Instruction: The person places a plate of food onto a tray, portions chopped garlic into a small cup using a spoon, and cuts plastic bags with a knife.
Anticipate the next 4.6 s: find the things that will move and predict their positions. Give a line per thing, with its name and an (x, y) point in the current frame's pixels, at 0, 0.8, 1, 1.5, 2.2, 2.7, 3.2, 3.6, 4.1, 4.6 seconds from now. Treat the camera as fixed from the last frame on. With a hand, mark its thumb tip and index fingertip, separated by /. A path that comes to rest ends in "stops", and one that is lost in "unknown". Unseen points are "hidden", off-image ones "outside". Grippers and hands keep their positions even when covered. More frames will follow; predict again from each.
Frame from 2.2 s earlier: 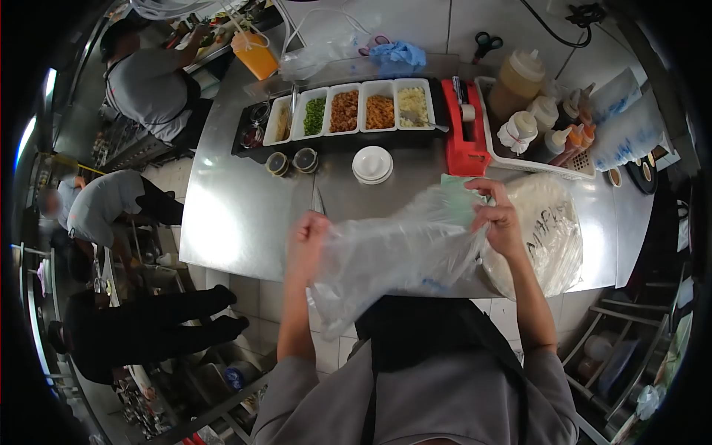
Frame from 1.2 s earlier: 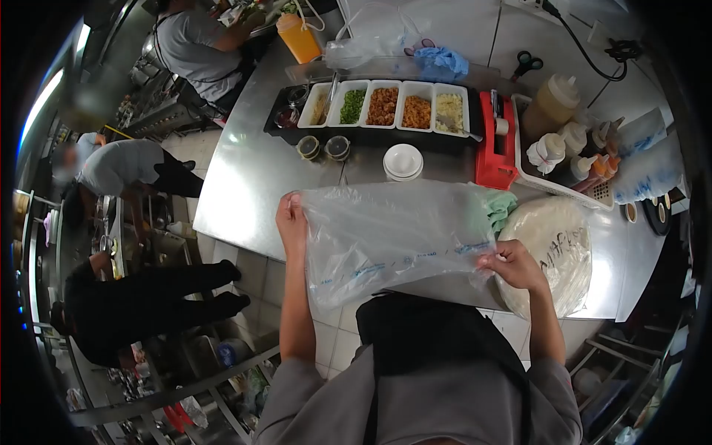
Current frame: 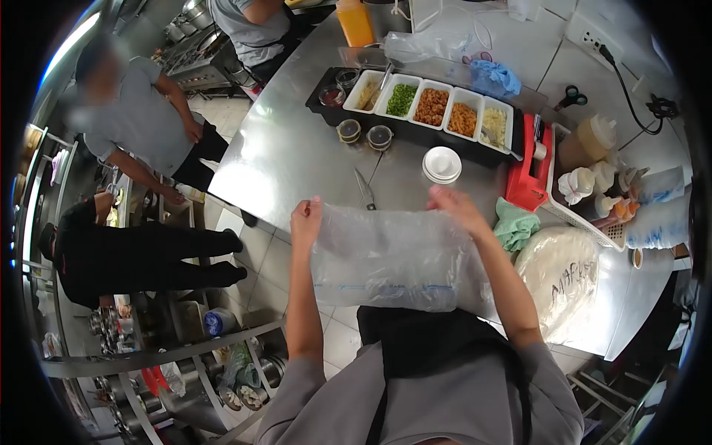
clear plastic bag with blue print: (387, 258) (434, 225) (470, 206) (437, 190) (390, 234) (380, 233) (392, 233) (399, 231) (404, 232) (350, 218)
left hand: (318, 198)/(315, 205) (391, 213)/(389, 191) (349, 203)/(350, 195) (389, 175)/(391, 186) (378, 150)/(358, 133) (396, 174)/(390, 165) (386, 169)/(381, 154) (353, 194)/(345, 171) (339, 206)/(330, 193) (286, 195)/(271, 182)
right hand: (436, 193)/(436, 196) (439, 149)/(442, 161) (543, 127)/(531, 136) (500, 183)/(493, 175) (439, 254)/(450, 220) (426, 251)/(438, 226) (441, 228)/(449, 207) (437, 226)/(445, 198) (461, 318)/(450, 307) (447, 181)/(444, 175)

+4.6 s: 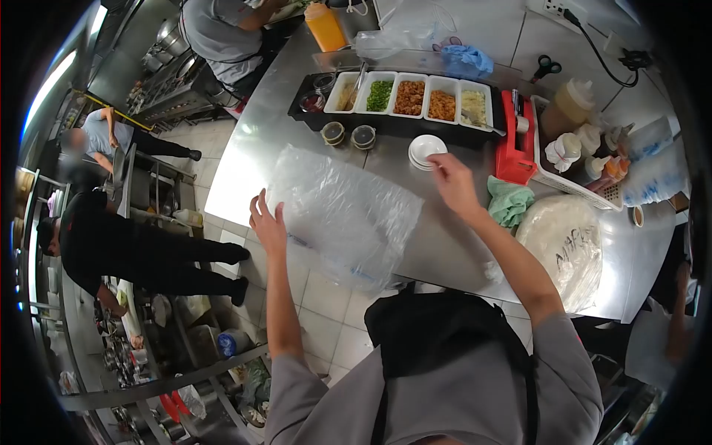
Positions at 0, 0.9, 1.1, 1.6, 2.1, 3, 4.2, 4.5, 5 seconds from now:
clear plastic bag with blue print: (345, 217) (327, 195) (322, 199) (324, 200) (332, 204) (330, 211) (346, 217) (345, 218) (351, 218)
small knife with dark handle: (376, 209) (389, 205) (401, 198) (430, 234) (427, 240) (437, 229) (455, 253) (463, 247) (455, 252)
left hand: (280, 203)/(263, 193) (334, 182)/(324, 163) (385, 226)/(380, 214) (382, 221)/(380, 219) (394, 222)/(385, 207) (393, 225)/(374, 205) (408, 243)/(405, 239) (410, 242)/(404, 239) (418, 249)/(415, 246)
right hand: (434, 166)/(430, 160) (389, 208)/(399, 195) (406, 222)/(413, 207) (449, 255)/(452, 240) (437, 260)/(440, 243) (446, 239)/(449, 223) (468, 270)/(468, 255) (475, 264)/(476, 249) (466, 268)/(467, 254)

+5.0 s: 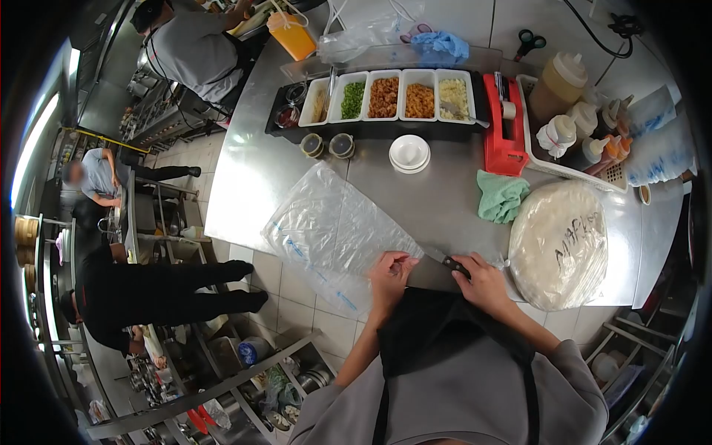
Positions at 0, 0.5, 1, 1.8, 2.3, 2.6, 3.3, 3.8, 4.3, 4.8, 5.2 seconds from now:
clear plastic bag with blue print: (336, 234) (329, 234) (339, 241) (344, 249) (333, 248) (330, 228) (334, 223) (337, 229) (329, 233) (346, 272) (344, 275)
small knife with dark handle: (444, 259) (413, 234) (369, 194) (367, 199) (363, 190) (397, 209) (438, 240) (437, 257) (392, 209) (394, 238) (361, 193)
left hand: (407, 257)/(404, 255) (406, 238)/(384, 219) (391, 245)/(376, 226) (370, 209)/(346, 195) (371, 235)/(361, 215) (366, 214)/(353, 191) (391, 237)/(387, 236) (396, 243)/(394, 235) (399, 233)/(380, 213) (380, 229)/(355, 212) (379, 230)/(352, 217)
right hand: (457, 274)/(457, 260) (424, 250)/(428, 238) (384, 208)/(386, 200) (380, 214)/(382, 202) (377, 203)/(380, 190) (407, 223)/(413, 212) (438, 256)/(455, 247) (448, 273)/(453, 262) (400, 225)/(406, 216) (408, 253)/(412, 244) (376, 209)/(382, 199)

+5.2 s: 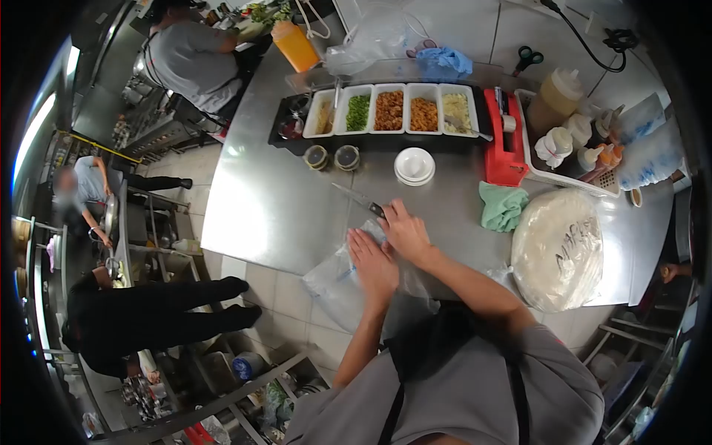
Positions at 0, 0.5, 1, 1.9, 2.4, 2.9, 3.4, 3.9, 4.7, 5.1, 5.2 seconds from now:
clear plastic bag with blue print: (352, 287) (344, 243) (341, 240) (339, 239) (339, 236) (330, 235) (337, 256) (345, 256) (365, 254) (327, 40) (379, 37)
small knife with dark handle: (368, 205) (426, 203) (422, 231) (451, 264) (441, 254) (366, 195) (364, 210) (415, 213) (444, 220) stops
left hand: (386, 242)/(358, 230) (422, 248)/(420, 215) (352, 212)/(333, 192) (400, 256)/(395, 255) (407, 243)/(390, 224) (409, 251)/(389, 230) (368, 227)/(345, 214) (310, 275)/(287, 269) (349, 258)/(340, 235) (357, 53)/(348, 39) (388, 52)/(383, 41)
right hand: (383, 221)/(389, 211) (430, 224)/(436, 213) (431, 250)/(433, 238) (463, 275)/(464, 265) (453, 266)/(455, 254) (380, 210)/(381, 200) (379, 225)/(382, 215) (429, 227)/(431, 212) (354, 254)/(350, 244) (519, 219)/(521, 214) (562, 222)/(564, 219)

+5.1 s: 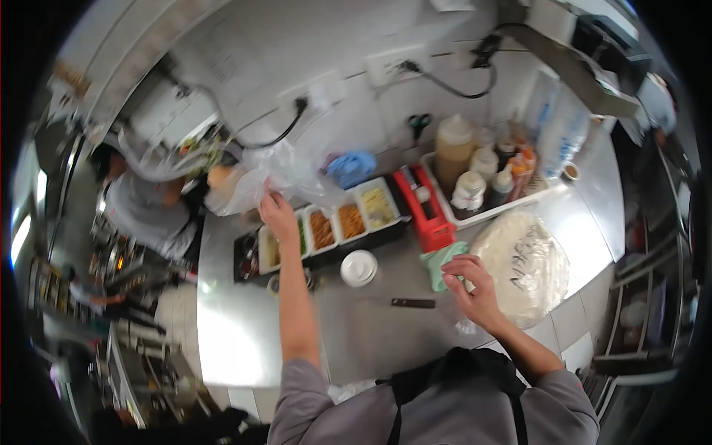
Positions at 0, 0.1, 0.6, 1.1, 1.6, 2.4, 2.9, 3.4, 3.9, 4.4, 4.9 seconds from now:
clear plastic bag with blue print: (250, 187) (292, 166) (295, 177) stops
clear plastic bag with blue print: hidden hidden hidden hidden hidden (538, 99) (615, 159) (491, 216) (396, 318) (365, 342) (340, 346)
left hand: (276, 193)/(266, 181) (303, 178)/(296, 169) (316, 172)/(310, 180) (329, 199)/(314, 177) (369, 197)/(355, 165) (418, 203)/(417, 175) (521, 224)/(506, 158) (451, 281)/(448, 260) (315, 310)/(296, 282) (279, 334)/(285, 333) (262, 354)/(253, 348)
right hand: (448, 277)/(448, 273) (489, 257)/(490, 253) (533, 95)/(537, 80) (539, 70)/(544, 64) (537, 65)/(538, 67) (535, 85)/(536, 82) (666, 123)/(669, 116) (505, 107)/(509, 104) (307, 299)/(307, 293) (362, 307)/(368, 295) (318, 287)/(319, 289)

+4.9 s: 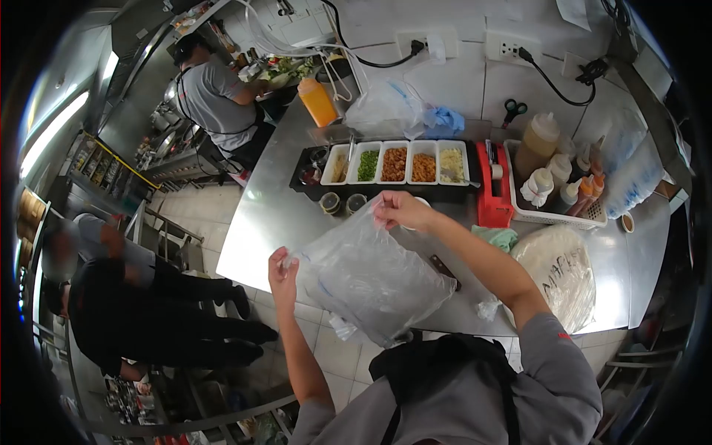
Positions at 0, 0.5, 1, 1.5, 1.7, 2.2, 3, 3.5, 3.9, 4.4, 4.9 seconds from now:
clear plastic bag with blue print: (369, 276) (349, 278) (342, 272) (356, 272) (367, 279) (362, 281) (346, 271) (351, 278) (350, 278) (348, 273) (353, 277)
small knife with dark handle: (434, 260) (434, 260) (434, 260) (434, 260) (434, 260) (434, 260) (461, 265) (438, 291) (433, 285) (480, 244) (467, 277)
left hand: (291, 256)/(285, 249) (316, 213)/(315, 219) (285, 205)/(286, 209) (291, 220)/(287, 217) (313, 255)/(303, 243) (311, 254)/(302, 240) (392, 281)/(390, 279) (394, 293)/(394, 285) (407, 275)/(394, 256) (406, 280)/(392, 262) (401, 283)/(400, 284)
right hand: (376, 211)/(375, 213) (378, 266)/(379, 247) (415, 270)/(420, 276) (341, 294)/(338, 272) (329, 301)/(327, 276) (424, 336)/(417, 308) (468, 278)/(474, 267) (447, 301)/(450, 291) (441, 297)/(444, 286) (488, 265)/(491, 251) (475, 292)/(476, 280)

